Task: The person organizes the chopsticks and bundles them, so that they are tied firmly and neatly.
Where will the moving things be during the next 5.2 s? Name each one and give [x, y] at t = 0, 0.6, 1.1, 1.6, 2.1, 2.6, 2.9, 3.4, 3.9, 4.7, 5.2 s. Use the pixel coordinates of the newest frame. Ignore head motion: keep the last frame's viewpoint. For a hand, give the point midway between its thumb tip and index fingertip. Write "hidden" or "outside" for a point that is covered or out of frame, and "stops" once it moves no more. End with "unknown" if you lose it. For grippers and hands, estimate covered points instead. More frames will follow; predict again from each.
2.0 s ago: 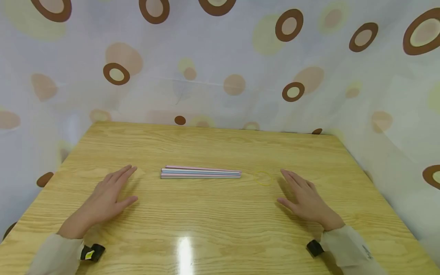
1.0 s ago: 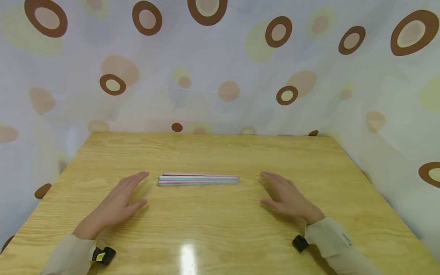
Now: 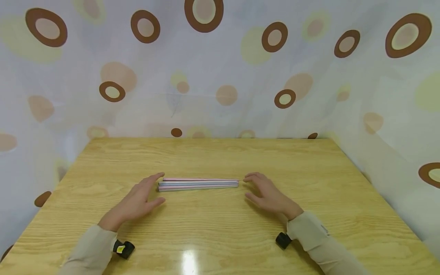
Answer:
bundle of pastel chopsticks: [198, 184] [198, 184] [198, 183] [199, 183] [199, 182] [200, 183] [200, 184] [199, 183] [200, 182] [204, 178] [207, 179]
left hand: [172, 183] [177, 181] [178, 180] [178, 180] [180, 182] [181, 183] [180, 186] [181, 184] [180, 183] [185, 186] [192, 190]
right hand: [248, 185] [243, 182] [237, 182] [234, 180] [233, 180] [234, 182] [234, 181] [235, 179] [235, 181] [238, 173] [237, 170]

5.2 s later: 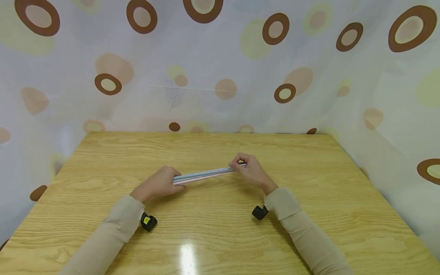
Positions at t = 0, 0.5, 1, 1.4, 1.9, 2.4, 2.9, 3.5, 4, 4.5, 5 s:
yellow rubber band: [259, 177] [259, 177] [259, 177] [259, 177] [259, 177] [259, 177] [258, 178] [258, 165] [262, 162] [254, 157] [245, 160]
right hand: [235, 165] [234, 161] [232, 161] [233, 161] [260, 152] [265, 168] [264, 168] [260, 158] [259, 156] [251, 155] [242, 157]

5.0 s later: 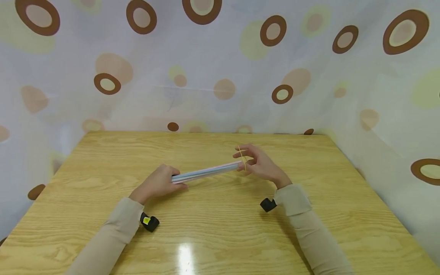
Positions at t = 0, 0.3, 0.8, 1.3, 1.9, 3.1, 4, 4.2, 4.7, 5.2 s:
bundle of pastel chopsticks: [203, 173] [204, 173] [206, 170] [206, 166] [203, 162] [200, 158] [211, 163] [213, 164] [207, 165] [210, 162]
yellow rubber band: [243, 159] [235, 165] [233, 166] [230, 168] [223, 165] [223, 164] [246, 167] [252, 170] [243, 168] [237, 162]
left hand: [189, 186] [189, 186] [191, 185] [193, 183] [192, 180] [194, 179] [197, 176] [191, 170] [186, 166] [190, 168]
right hand: [240, 156] [233, 162] [231, 161] [227, 158] [225, 166] [223, 158] [249, 148] [252, 148] [240, 158] [236, 159]

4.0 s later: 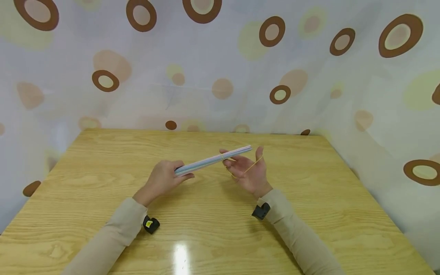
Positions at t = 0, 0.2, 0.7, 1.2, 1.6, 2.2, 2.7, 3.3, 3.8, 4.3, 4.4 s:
bundle of pastel chopsticks: [209, 161] [211, 162] [205, 163] [209, 160] [209, 158] [204, 154] [205, 155] [206, 155] [204, 153] [209, 153] [210, 154]
yellow rubber band: [244, 166] [250, 169] [241, 167] [235, 161] [228, 158] [227, 152] [221, 149] [224, 157] [228, 157] [237, 157] [238, 158]
left hand: [195, 175] [189, 168] [184, 164] [188, 167] [191, 170] [193, 172] [196, 176] [199, 177] [199, 176] [198, 172] [196, 171]
right hand: [247, 148] [250, 147] [238, 157] [234, 158] [232, 153] [233, 156] [230, 159] [227, 152] [230, 146] [246, 143] [248, 144]

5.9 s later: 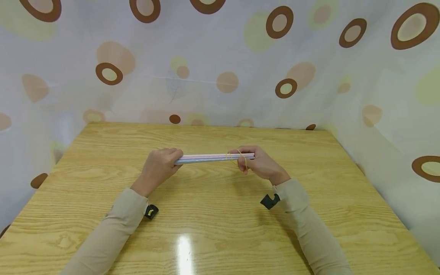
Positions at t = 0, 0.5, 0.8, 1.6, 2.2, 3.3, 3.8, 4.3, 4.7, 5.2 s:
bundle of pastel chopsticks: [212, 157] [213, 158] [212, 158] [213, 159] [216, 160] [218, 167] [220, 168] [218, 163] [219, 163] [221, 166]
yellow rubber band: [241, 157] [237, 157] [227, 158] [229, 158] [230, 160] [230, 167] [231, 168] [227, 162] [229, 162] [229, 166]
left hand: [189, 158] [190, 159] [189, 159] [190, 162] [194, 166] [198, 171] [198, 172] [195, 169] [197, 170] [200, 172]
right hand: [237, 156] [239, 160] [244, 156] [238, 158] [236, 160] [227, 168] [225, 168] [233, 163] [232, 163] [227, 169]

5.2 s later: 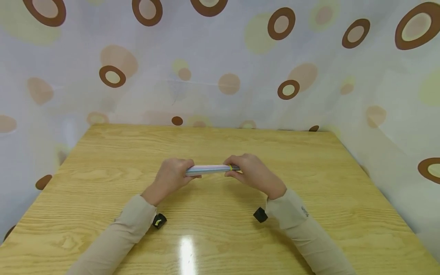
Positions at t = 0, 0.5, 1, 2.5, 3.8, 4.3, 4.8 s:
bundle of pastel chopsticks: [223, 168] [226, 172] [222, 166] [226, 171] [229, 175] [225, 168] [228, 169]

